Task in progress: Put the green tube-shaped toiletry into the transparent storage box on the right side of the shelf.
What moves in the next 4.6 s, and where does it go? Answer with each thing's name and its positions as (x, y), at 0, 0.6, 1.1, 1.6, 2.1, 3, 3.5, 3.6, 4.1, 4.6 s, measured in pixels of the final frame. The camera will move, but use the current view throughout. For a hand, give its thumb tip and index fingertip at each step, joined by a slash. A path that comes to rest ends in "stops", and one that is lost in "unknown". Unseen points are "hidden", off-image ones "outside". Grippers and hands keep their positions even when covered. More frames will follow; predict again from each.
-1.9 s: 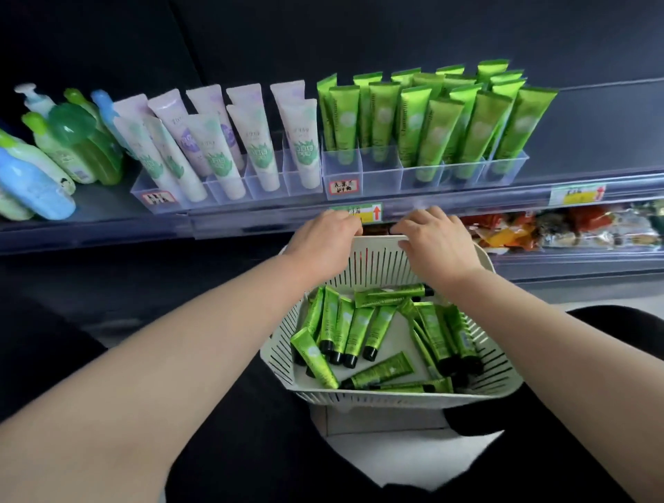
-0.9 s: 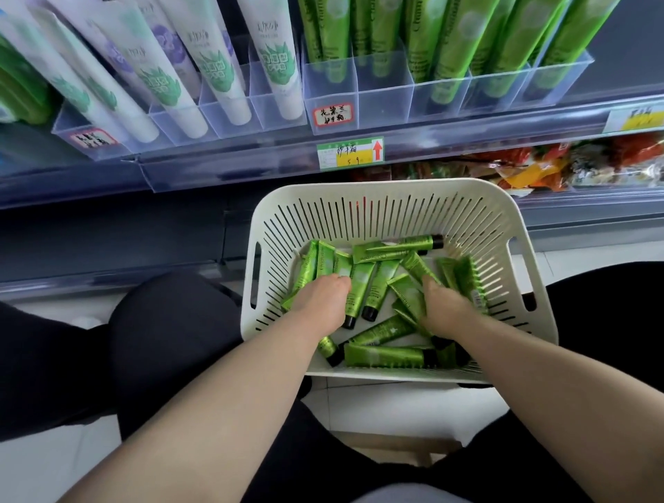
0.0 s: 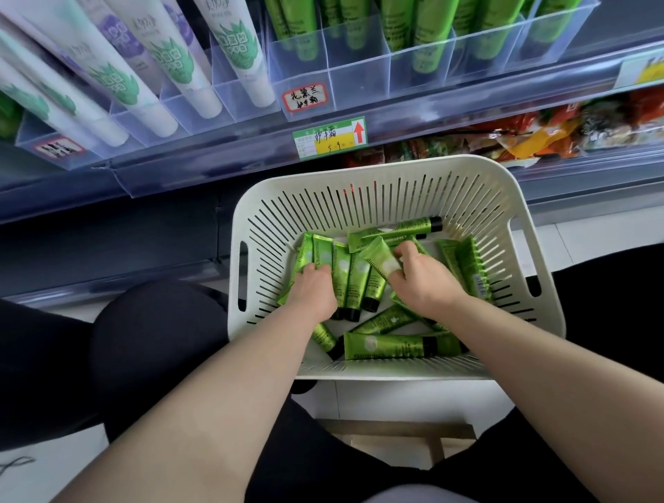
green tube with black cap: (323, 259) (336, 275) (343, 249) outside outside outside stops
green tube with black cap: (388, 264) (402, 290) (402, 234) (422, 76) (419, 71) outside (371, 26) (371, 21) (373, 11) (373, 11)
left hand: (325, 296)/(327, 275) (335, 283)/(325, 259) (352, 231)/(337, 210) outside outside (267, 34)/(299, 30) (281, 65)/(309, 55) (284, 72)/(312, 66) (308, 162)/(336, 155) (317, 279)/(334, 269)
right hand: (392, 266)/(397, 249) (389, 263)/(390, 246) (396, 216)/(388, 202) outside outside outside outside outside (410, 130)/(388, 105) (438, 273)/(418, 248)

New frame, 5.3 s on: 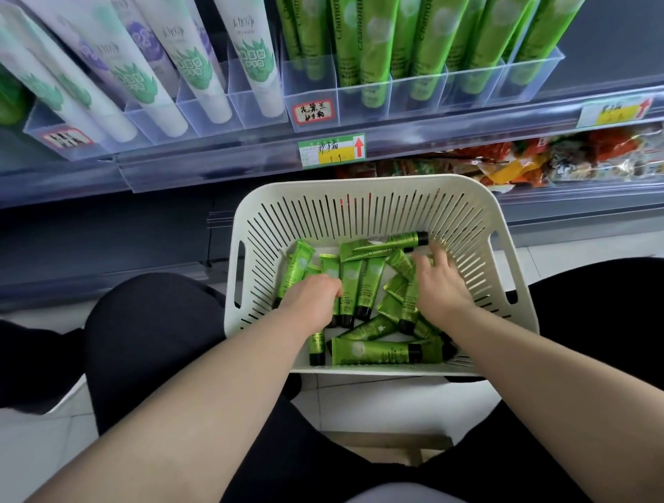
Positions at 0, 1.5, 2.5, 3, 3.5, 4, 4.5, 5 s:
green tube with black cap: (376, 353) (372, 354) (321, 130) (309, 0) (299, 33) (288, 13) stops
green tube with black cap: (412, 301) (400, 294) (444, 177) outside outside outside outside hidden
left hand: (322, 300)/(341, 290) (336, 336)/(351, 336) (301, 80)/(314, 68) outside outside (216, 32)/(250, 17) (252, 31)/(282, 21) (332, 33)/(363, 23)
right hand: (437, 291)/(418, 251) (382, 275)/(388, 266) (401, 130)/(393, 108) (380, 12)/outside outside outside outside (445, 57)/(441, 39)

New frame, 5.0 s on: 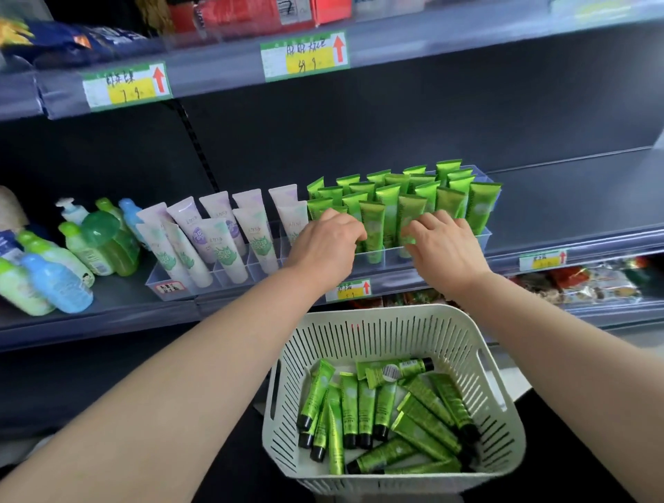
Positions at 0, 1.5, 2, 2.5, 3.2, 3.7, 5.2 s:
clear storage box full of green tubes: (399, 249) (399, 249) (399, 249) (401, 253) (416, 251) (461, 244) (547, 218)
left hand: (347, 236)/(364, 229) (428, 241)/(453, 228) (357, 271)/(364, 253) (337, 279)/(343, 256) (353, 275)/(358, 253) (397, 266)/(402, 249) (473, 244)/(479, 226)
right hand: (412, 243)/(409, 233) (484, 260)/(482, 242) (438, 268)/(440, 232) (433, 268)/(432, 231) (447, 265)/(454, 239) (487, 251)/(499, 234) (528, 236)/(535, 226)

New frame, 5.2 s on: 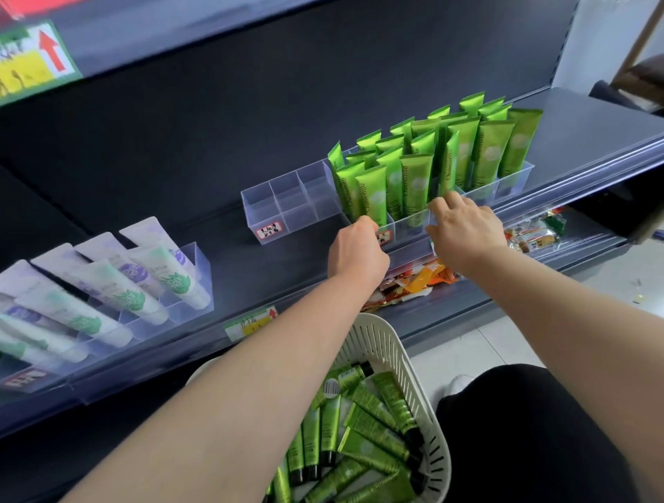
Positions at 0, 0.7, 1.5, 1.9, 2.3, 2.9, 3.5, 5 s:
clear storage box full of green tubes: (438, 202) (458, 199) (470, 199) (470, 198) (479, 193) (492, 190) (477, 185) (477, 185)
clear divided storage box: (306, 197) (311, 195) (309, 193) (282, 219) (281, 228) (291, 233) (294, 248) (305, 250)
left hand: (368, 247)/(373, 223) (314, 236)/(318, 214) (284, 242)/(284, 207) (265, 252)/(272, 248) (260, 264)/(268, 258) (260, 266)/(265, 267) (241, 291)/(250, 283) (262, 429)/(268, 409)
right hand: (428, 222)/(434, 208) (376, 237)/(368, 222) (368, 254)/(354, 218) (367, 253)/(357, 215) (383, 254)/(373, 218) (392, 244)/(383, 208) (334, 263)/(344, 236) (346, 406)/(336, 380)

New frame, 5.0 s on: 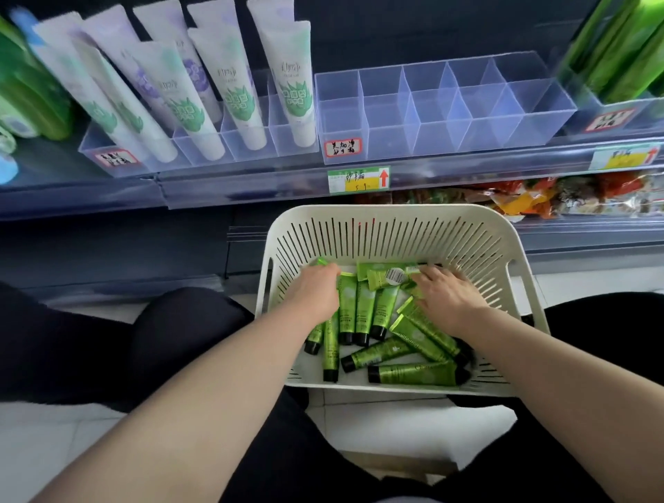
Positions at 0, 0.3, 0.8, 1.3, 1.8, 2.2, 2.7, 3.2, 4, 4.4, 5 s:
green tube with black cap: (331, 344) (331, 344) (331, 340) (330, 340) (332, 334) (376, 244) (513, 16) (531, 25) (514, 44) stops
green tube with black cap: (394, 277) (393, 280) (421, 294) (402, 305) (395, 305) (417, 252) (547, 103) (587, 59) (548, 35) (545, 44) (548, 53)
left hand: (331, 289)/(338, 274) (340, 298)/(344, 276) (323, 293)/(324, 276) (330, 315)/(330, 315) (339, 293)/(336, 293) (369, 208)/(377, 202) outside outside (494, 28)/(502, 9) (485, 58)/(494, 37) (394, 168)/(415, 156)
right hand: (419, 295)/(411, 270) (419, 290)/(388, 263) (414, 304)/(389, 288) (402, 283)/(399, 271) (399, 286)/(390, 274) (434, 230)/(427, 211) (638, 33)/(627, 5) outside outside (597, 3)/outside (494, 161)/(484, 129)

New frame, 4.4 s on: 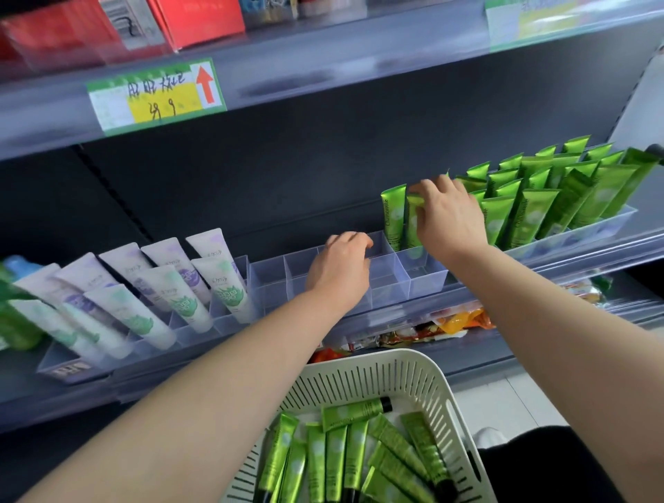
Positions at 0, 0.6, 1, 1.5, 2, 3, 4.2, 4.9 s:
green tube with black cap: hidden (317, 468) (317, 468) (317, 468) (317, 468) (311, 457) (329, 439) (356, 284)
green tube with black cap: hidden (352, 460) (352, 460) (352, 460) (352, 454) (364, 423) (377, 443) (420, 328)
left hand: (364, 251)/(368, 235) (314, 342)/(330, 328) (296, 435)/(314, 419) (284, 470)/(298, 454) (298, 466)/(305, 449) (313, 490)/(328, 441) (329, 431)/(322, 414) (340, 271)/(347, 252)
right hand: (427, 209)/(416, 188) (392, 325)/(377, 300) (386, 417)/(371, 393) (374, 475)/(348, 454) (344, 475)/(368, 431) (366, 439)/(375, 428) (369, 420)/(372, 411) (425, 299)/(414, 278)

